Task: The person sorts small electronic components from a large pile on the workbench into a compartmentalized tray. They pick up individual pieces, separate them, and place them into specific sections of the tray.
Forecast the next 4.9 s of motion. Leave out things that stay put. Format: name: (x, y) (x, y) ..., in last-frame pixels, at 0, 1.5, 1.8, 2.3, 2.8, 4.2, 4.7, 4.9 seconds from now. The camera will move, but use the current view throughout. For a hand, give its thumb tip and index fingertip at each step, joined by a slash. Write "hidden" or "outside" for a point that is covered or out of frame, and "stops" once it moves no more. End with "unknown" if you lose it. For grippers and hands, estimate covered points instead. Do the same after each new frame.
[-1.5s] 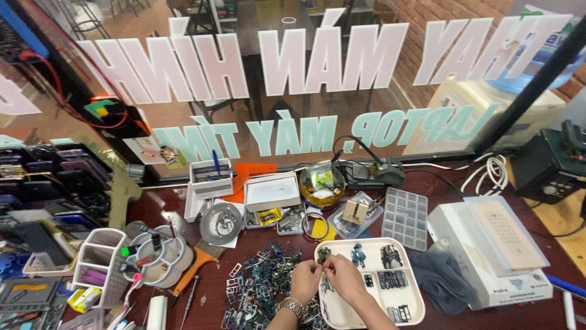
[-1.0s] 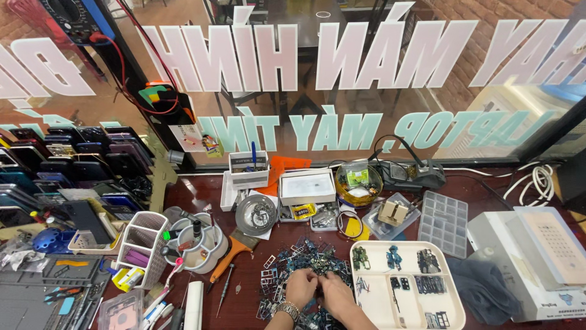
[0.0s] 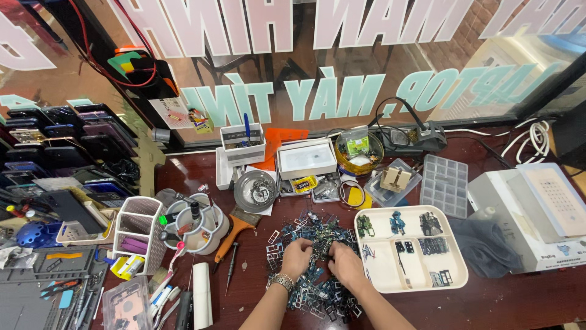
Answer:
dark gray SIM tray: hidden (418, 230) (442, 217) (440, 213) hidden hidden hidden hidden
left hand: (310, 248)/(310, 244) (415, 230)/(416, 229) (432, 222)/(430, 218) (437, 221)/(433, 216) (375, 225)/(377, 222) (317, 243)/(312, 235) (311, 247)/(307, 238) (325, 233)/(317, 232)
right hand: (331, 263)/(333, 254) (422, 226)/(419, 225) (456, 215)/(455, 211) (447, 211)/(449, 207) (394, 223)/(394, 222) (346, 245)/(345, 243) (349, 248)/(349, 246) (349, 249)/(349, 247)

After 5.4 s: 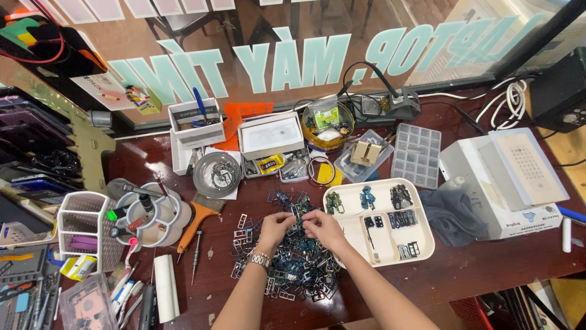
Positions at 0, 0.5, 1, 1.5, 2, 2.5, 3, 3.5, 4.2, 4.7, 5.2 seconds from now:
small black SIM tray: (299, 218) (344, 218) (374, 220) hidden hidden hidden hidden hidden hidden hidden hidden
left hand: (294, 218)/(295, 217) (340, 225)/(339, 219) (366, 231)/(367, 221) (351, 224)/(355, 218) (279, 228)/(280, 225) (266, 236)/(269, 231) (287, 238)/(277, 217) (285, 224)/(286, 221) (288, 230)/(286, 227) (286, 226)/(281, 225) (288, 223)/(280, 218)
right hand: (304, 223)/(302, 219) (348, 223)/(346, 221) (383, 225)/(385, 220) (368, 213)/(370, 214) (310, 227)/(307, 224) (289, 248)/(283, 234) (298, 241)/(298, 234) (292, 231)/(296, 226) (313, 223)/(314, 227) (314, 227)/(316, 230) (316, 230)/(317, 232)

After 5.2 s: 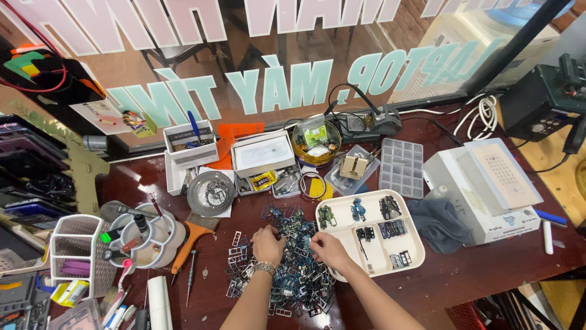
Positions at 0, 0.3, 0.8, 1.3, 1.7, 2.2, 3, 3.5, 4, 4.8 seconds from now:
teal blue SIM tray: hidden hidden (294, 244) (303, 240) (341, 224) (373, 213) (368, 206) hidden hidden hidden
left hand: (283, 239)/(275, 234) (285, 241)/(275, 237) (278, 240)/(278, 238) (299, 238)/(299, 235) (320, 225)/(320, 222) (357, 211)/(356, 208) (358, 210)/(356, 204) (330, 218)/(328, 214) (272, 244)/(272, 240) (277, 246)/(277, 242)
right hand: (310, 244)/(312, 247) (312, 243)/(314, 247) (297, 244)/(299, 245) (307, 239)/(307, 240) (343, 226)/(348, 216) (378, 215)/(377, 210) (379, 209)/(376, 199) (336, 218)/(334, 215) (300, 248)/(298, 242) (307, 258)/(298, 249)

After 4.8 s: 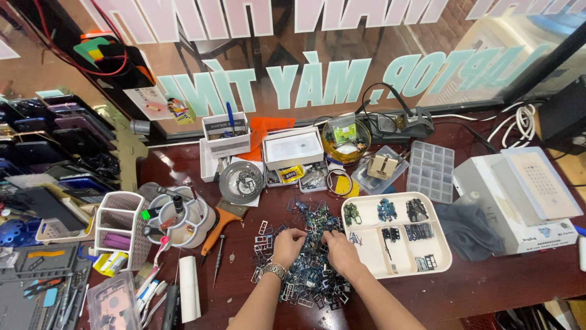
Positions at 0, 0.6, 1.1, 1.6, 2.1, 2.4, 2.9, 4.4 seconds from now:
dark blue SIM tray: hidden hidden hidden hidden hidden hidden (327, 227) (431, 227)
left hand: (304, 237)/(304, 234) (311, 228)/(307, 229) (305, 231)/(304, 229) (309, 227)/(307, 226) (306, 227)/(304, 222) (312, 230)/(313, 227) (325, 233)/(326, 231) (423, 231)/(424, 230)
right hand: (333, 251)/(325, 242) (332, 250)/(331, 243) (317, 233)/(321, 226) (321, 223)/(324, 222) (326, 230)/(330, 225) (329, 254)/(331, 250) (331, 228)/(331, 224) (437, 227)/(440, 223)

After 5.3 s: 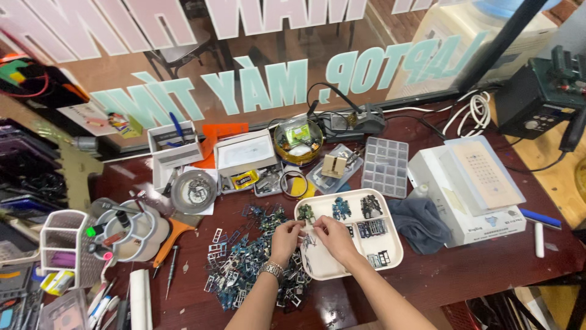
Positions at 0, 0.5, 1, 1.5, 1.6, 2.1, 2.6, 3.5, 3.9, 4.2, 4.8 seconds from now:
silver SIM tray: hidden hidden hidden hidden hidden hidden hidden hidden (295, 244) (299, 243) (344, 259)
left hand: (298, 225)/(305, 224) (266, 239)/(270, 238) (275, 249)/(279, 245) (287, 268)/(284, 259) (289, 281)/(280, 260) (267, 254)/(267, 250) (269, 260)/(272, 244) (278, 256)/(277, 254) (282, 242)/(286, 240) (291, 243)/(294, 237) (336, 254)/(343, 254)
right hand: (316, 229)/(317, 227) (295, 269)/(291, 246) (284, 250)/(285, 246) (296, 242)/(295, 242) (295, 243)/(296, 244) (297, 246)/(299, 246) (299, 245)/(300, 244) (292, 244)/(293, 243) (290, 244)/(291, 243) (295, 242)/(295, 240) (354, 256)/(352, 253)

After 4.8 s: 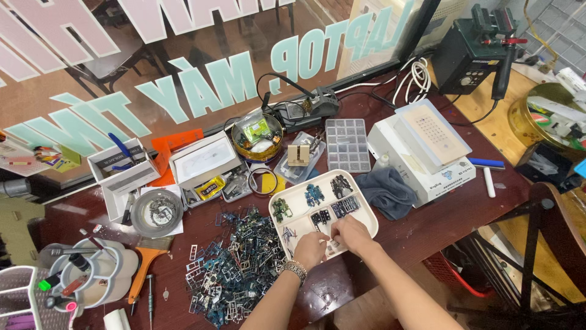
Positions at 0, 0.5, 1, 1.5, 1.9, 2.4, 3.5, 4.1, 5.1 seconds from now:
silver SIM tray: (331, 244) (332, 247) (348, 242) stops
left hand: (322, 243)/(329, 241) (327, 244)/(331, 249) (286, 229)/(289, 226) (246, 256)/(248, 253) (243, 274)/(244, 263) (239, 267)/(239, 262) (235, 250)/(238, 246) (237, 250)/(240, 248) (231, 246)/(234, 245)
right hand: (339, 240)/(337, 237) (340, 238)/(338, 239) (302, 229)/(299, 227) (266, 272)/(262, 254) (261, 279)/(252, 257) (261, 258)/(259, 252) (252, 244)/(250, 241) (251, 239)/(249, 239) (243, 242)/(243, 237)

